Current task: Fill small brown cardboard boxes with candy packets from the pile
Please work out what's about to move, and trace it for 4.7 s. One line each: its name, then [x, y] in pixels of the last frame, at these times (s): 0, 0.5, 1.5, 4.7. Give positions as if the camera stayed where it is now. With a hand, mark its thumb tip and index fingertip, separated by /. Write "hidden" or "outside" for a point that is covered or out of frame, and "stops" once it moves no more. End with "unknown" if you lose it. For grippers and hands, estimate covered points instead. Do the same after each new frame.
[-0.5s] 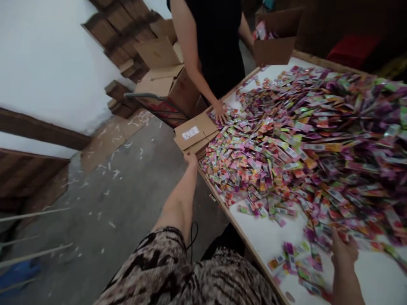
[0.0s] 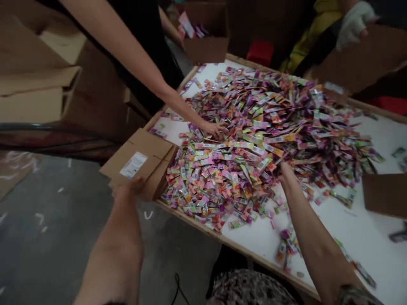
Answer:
small brown cardboard box: [150, 181] [164, 195] outside hidden

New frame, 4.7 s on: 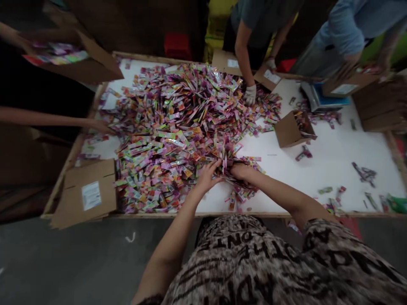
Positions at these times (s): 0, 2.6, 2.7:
left hand: [224, 178]/[221, 161] [263, 166]/[262, 163] unknown

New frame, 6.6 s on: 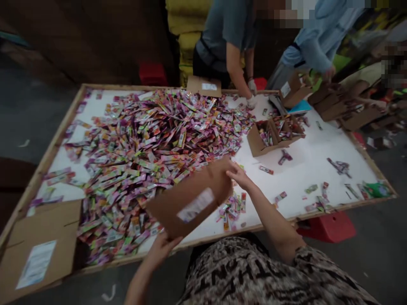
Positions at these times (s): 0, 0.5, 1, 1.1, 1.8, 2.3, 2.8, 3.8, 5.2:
small brown cardboard box: [191, 199] [238, 186] [241, 186] [242, 188] [242, 197] [237, 192] [198, 205] hidden [220, 197]
right hand: [226, 171]/[224, 164] [259, 170]/[260, 170] [251, 185]/[249, 173] [247, 188]/[249, 175] [251, 199]/[247, 198] [256, 178]/[252, 177] [224, 135]/[230, 135] [212, 195]/[205, 187] [242, 186]/[242, 183]

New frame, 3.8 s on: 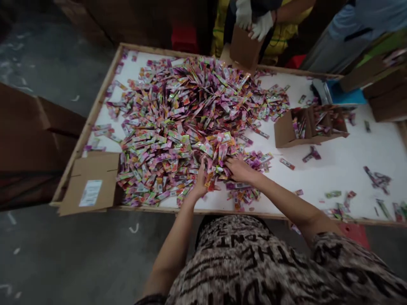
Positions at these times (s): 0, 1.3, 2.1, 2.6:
small brown cardboard box: hidden [234, 178] [228, 172] [245, 179]
left hand: [220, 187]/[212, 168] [228, 180]/[233, 176] [207, 159]/[212, 159] [225, 160]/[231, 164]
right hand: [229, 175]/[223, 166] [258, 173]/[259, 171] [225, 176]/[224, 171] [246, 199]/[244, 183]

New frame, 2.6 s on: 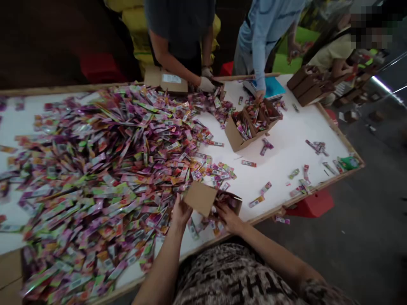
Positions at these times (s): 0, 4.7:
small brown cardboard box: [212, 202] [239, 140]
small brown cardboard box: [10, 278] [155, 243]
left hand: [183, 191]/[193, 191] [151, 284]/[145, 279]
right hand: [219, 223]/[211, 207] [187, 235]/[182, 220]

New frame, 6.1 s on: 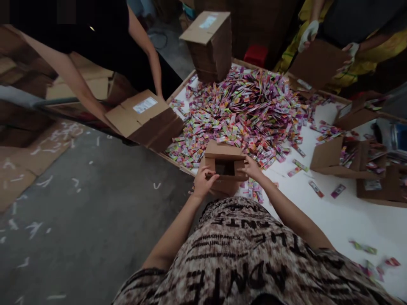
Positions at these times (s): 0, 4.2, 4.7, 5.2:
right hand: [235, 165]/[238, 156] [288, 158]/[291, 154] [253, 167]/[263, 151] [289, 156]/[293, 153]

